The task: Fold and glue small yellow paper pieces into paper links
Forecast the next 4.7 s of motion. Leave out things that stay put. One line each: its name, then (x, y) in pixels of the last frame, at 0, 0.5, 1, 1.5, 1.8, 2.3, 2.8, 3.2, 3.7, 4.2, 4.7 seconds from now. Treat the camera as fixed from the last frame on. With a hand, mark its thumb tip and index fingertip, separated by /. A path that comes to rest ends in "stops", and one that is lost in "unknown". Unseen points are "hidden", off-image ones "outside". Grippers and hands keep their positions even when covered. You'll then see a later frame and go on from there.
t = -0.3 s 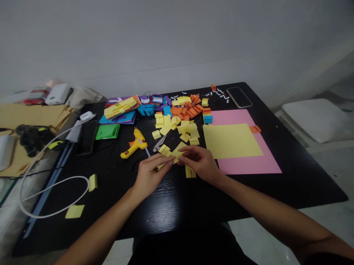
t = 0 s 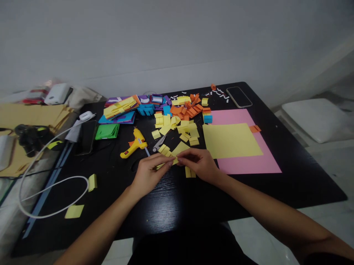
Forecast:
left hand: (173, 163)/(178, 159) (171, 162)/(177, 159) (172, 164)/(177, 162) (169, 161)/(174, 159) (171, 163)/(175, 162) (171, 163)/(176, 161) (173, 164)/(175, 163) (170, 163)/(171, 162) (173, 165)/(175, 161) (174, 165)/(175, 162) (173, 165)/(172, 164)
right hand: (177, 160)/(177, 158) (176, 163)/(177, 158) (175, 168)/(177, 160) (177, 162)/(180, 155) (176, 166)/(177, 157) (177, 166)/(178, 157) (175, 165)/(177, 159) (176, 162)/(179, 157) (175, 164)/(177, 161) stops

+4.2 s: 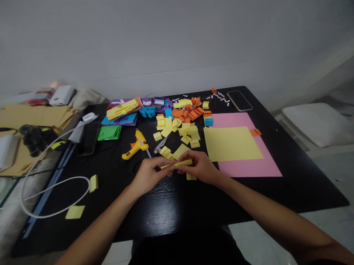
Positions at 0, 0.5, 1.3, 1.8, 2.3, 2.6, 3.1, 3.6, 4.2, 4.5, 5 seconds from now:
yellow paper strip: (176, 165) (177, 165) (179, 160) (169, 159) (169, 165) (169, 158) (177, 167) (169, 159) (172, 165) (173, 164) (173, 154)
left hand: (175, 167)/(176, 164) (175, 167)/(173, 166) (170, 163)/(168, 158) (169, 163)/(167, 157) (173, 168)/(172, 160) (165, 161)/(162, 153) (172, 171)/(172, 162) (165, 165)/(163, 154) (169, 169)/(167, 158) (167, 167)/(165, 156) (161, 156)/(158, 154)
right hand: (176, 170)/(179, 164) (176, 168)/(180, 163) (179, 164)/(182, 158) (180, 162)/(182, 156) (177, 168)/(180, 161) (181, 159)/(184, 155) (176, 173)/(177, 165) (180, 164)/(183, 156) (177, 165)/(177, 159) (176, 165)/(178, 163) (180, 157)/(181, 155)

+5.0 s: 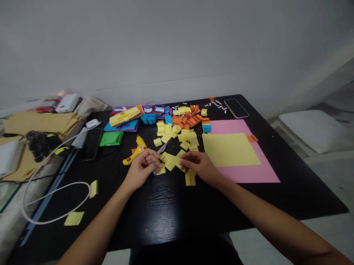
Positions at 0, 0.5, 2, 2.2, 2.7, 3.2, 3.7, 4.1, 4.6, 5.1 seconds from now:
yellow paper strip: (173, 160) (173, 168) (170, 168) (170, 170) (171, 174) (172, 174) (176, 172) (177, 172) stops
left hand: (161, 162)/(159, 159) (171, 167)/(169, 172) (166, 160)/(164, 165) (167, 160)/(165, 166) (171, 163)/(167, 168) (171, 164)/(169, 160) (171, 166)/(172, 159) (168, 168)/(177, 162) (175, 173)/(174, 167) (175, 174)/(172, 170)
right hand: (179, 162)/(180, 160) (176, 177)/(180, 173) (173, 180)/(175, 176) (173, 182)/(176, 179) (174, 185)/(170, 178) (176, 184)/(169, 166) (174, 179)/(173, 171) (175, 176)/(174, 163) (176, 168)/(177, 163) (177, 166)/(177, 163)

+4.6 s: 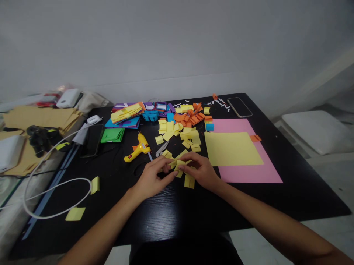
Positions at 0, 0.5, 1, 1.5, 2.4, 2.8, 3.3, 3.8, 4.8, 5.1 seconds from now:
left hand: (176, 172)/(176, 165) (177, 173)/(174, 168) (175, 172)/(175, 175) (173, 169)/(172, 173) (175, 167)/(173, 166) (173, 165)/(172, 162) (177, 169)/(180, 162) (176, 169)/(181, 163) (175, 168)/(179, 166) (175, 168)/(178, 166)
right hand: (178, 167)/(179, 162) (179, 164)/(179, 162) (175, 174)/(176, 174) (176, 173)/(177, 172) (177, 169)/(178, 168) (178, 168)/(180, 168) (180, 165)/(180, 163) stops

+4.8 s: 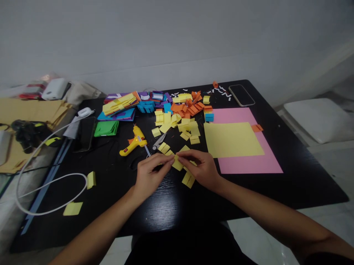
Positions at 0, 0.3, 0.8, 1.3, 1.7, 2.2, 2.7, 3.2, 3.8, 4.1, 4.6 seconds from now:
yellow paper strip: (178, 163) (177, 162) (176, 165) (173, 161) (173, 160) (174, 158) stops
left hand: (173, 161)/(176, 159) (172, 161)/(176, 159) (172, 160)/(173, 162) (167, 156)/(167, 159) (168, 157)/(167, 161) (167, 155)/(166, 161) (167, 155)/(165, 162) (170, 155)/(167, 161) (176, 160)/(173, 171) stops
right hand: (178, 159)/(175, 156) (179, 159)/(175, 157) (176, 163)/(175, 156) (176, 161)/(178, 152) (178, 157)/(179, 159) (178, 164)/(176, 156) (181, 159)/(175, 158) (177, 159)/(182, 150) stops

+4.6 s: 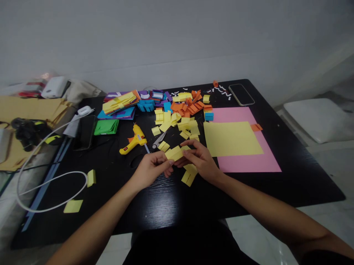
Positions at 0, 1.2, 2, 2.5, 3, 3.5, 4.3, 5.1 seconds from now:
yellow paper strip: (174, 155) (175, 155) (175, 160) (176, 165) (173, 168) (172, 171) (175, 167) (177, 171)
right hand: (181, 152)/(182, 146) (178, 152)/(179, 148) (176, 157)/(179, 160) (176, 159)/(177, 161) (174, 162)/(175, 163) (174, 165)/(176, 166) (176, 162)/(178, 162) (176, 164)/(177, 166)

